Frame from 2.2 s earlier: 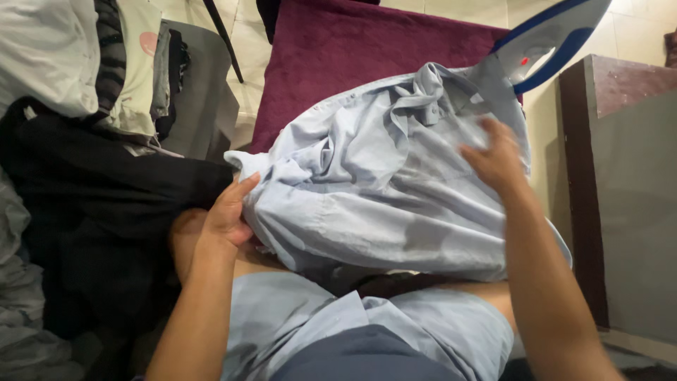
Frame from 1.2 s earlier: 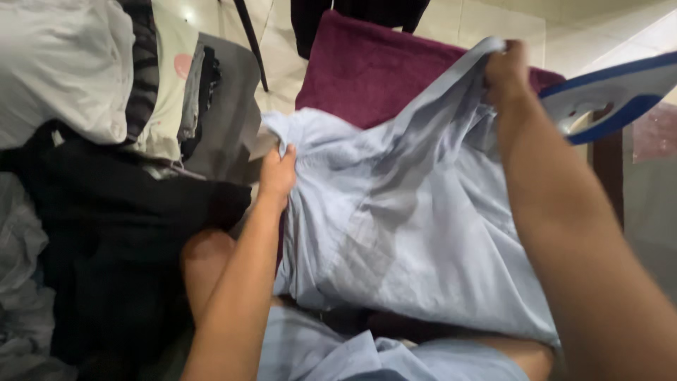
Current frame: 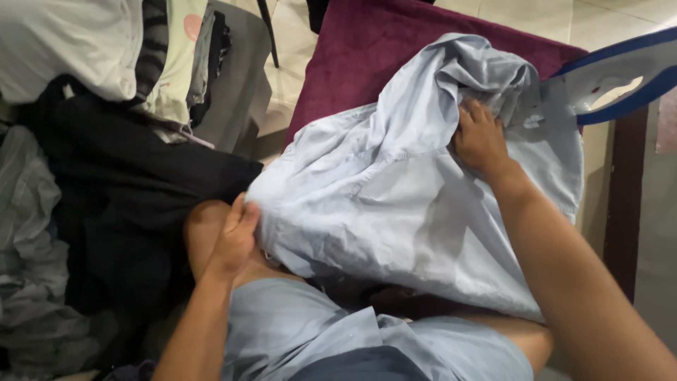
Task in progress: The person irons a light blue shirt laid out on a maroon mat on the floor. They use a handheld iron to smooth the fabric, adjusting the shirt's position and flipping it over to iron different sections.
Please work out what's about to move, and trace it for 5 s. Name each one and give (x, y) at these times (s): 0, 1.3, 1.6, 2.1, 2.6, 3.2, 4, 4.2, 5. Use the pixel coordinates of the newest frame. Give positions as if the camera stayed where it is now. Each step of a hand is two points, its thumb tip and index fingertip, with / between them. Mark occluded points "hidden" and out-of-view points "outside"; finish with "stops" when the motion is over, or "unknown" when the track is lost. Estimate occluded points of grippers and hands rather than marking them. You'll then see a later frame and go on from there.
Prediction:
light blue shirt: (418, 180) (415, 189) (413, 179) (425, 181) (420, 180) (428, 174) (430, 177) (434, 178) (429, 182)
left hand: (253, 204)/(257, 192) (275, 133)/(270, 130) (264, 126)/(259, 126) (312, 128)/(301, 118) (337, 110)/(329, 115) (330, 112)/(330, 89) (327, 90)/(327, 85) (329, 124)/(320, 102) (321, 152)/(310, 142)
right hand: (456, 128)/(457, 105) (389, 126)/(382, 88) (384, 87)/(387, 84) (387, 72)/(389, 63) (435, 107)/(455, 123) (459, 107)/(459, 97) (470, 103)/(470, 96) (467, 135)/(478, 123) (480, 164)/(488, 152)

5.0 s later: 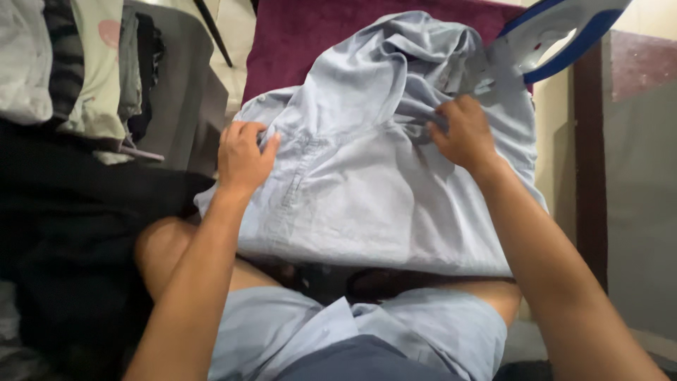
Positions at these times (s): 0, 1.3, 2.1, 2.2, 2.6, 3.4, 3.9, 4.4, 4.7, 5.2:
light blue shirt: (386, 153) (394, 157) (383, 149) (382, 144) (379, 145) (366, 144) (369, 149) (370, 146) stops
blue and white iron: (552, 37) (556, 29) (411, 189) (383, 206) (297, 215) (327, 188) (286, 198) (309, 215) (387, 235) (297, 203)
left hand: (275, 140)/(262, 132) (287, 139)/(276, 129) (255, 189)/(237, 182) (247, 195)/(233, 195) (224, 180)/(203, 176) (222, 182)/(220, 185) (216, 177)/(215, 186) stops
right hand: (431, 129)/(437, 116) (540, 52)/(568, 45) (413, 195)/(419, 170) (376, 213)/(385, 187) (283, 221)/(286, 197) (308, 188)/(313, 168) (274, 206)/(273, 185) (299, 224)/(299, 204) (384, 243)/(378, 220) (287, 208)/(283, 182)

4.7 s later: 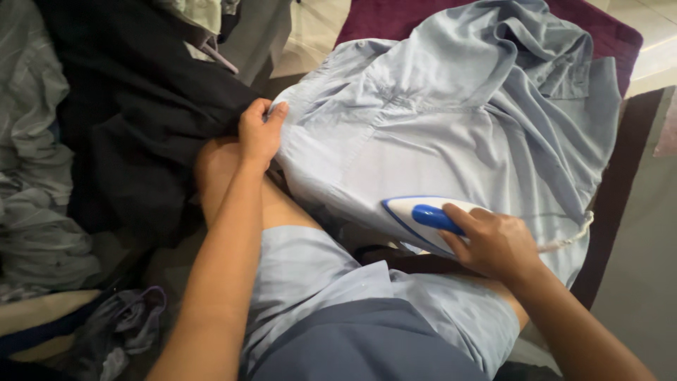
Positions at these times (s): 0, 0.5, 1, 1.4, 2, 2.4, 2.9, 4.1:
blue and white iron: (444, 225) (369, 162) (468, 187) (439, 171) (527, 218) (525, 219) (442, 187) (461, 159)
left hand: (287, 103)/(280, 112) (286, 101)/(280, 110) (286, 102)/(279, 109) (313, 95)/(290, 83) (374, 80)/(356, 78) (368, 74)/(353, 67) stops
right hand: (442, 233)/(443, 208) (362, 163)/(367, 135) (459, 180)/(467, 153) (432, 170)/(441, 154) (531, 208)/(546, 185) (526, 214)/(536, 191) (430, 183)/(440, 164) (457, 150)/(466, 137)

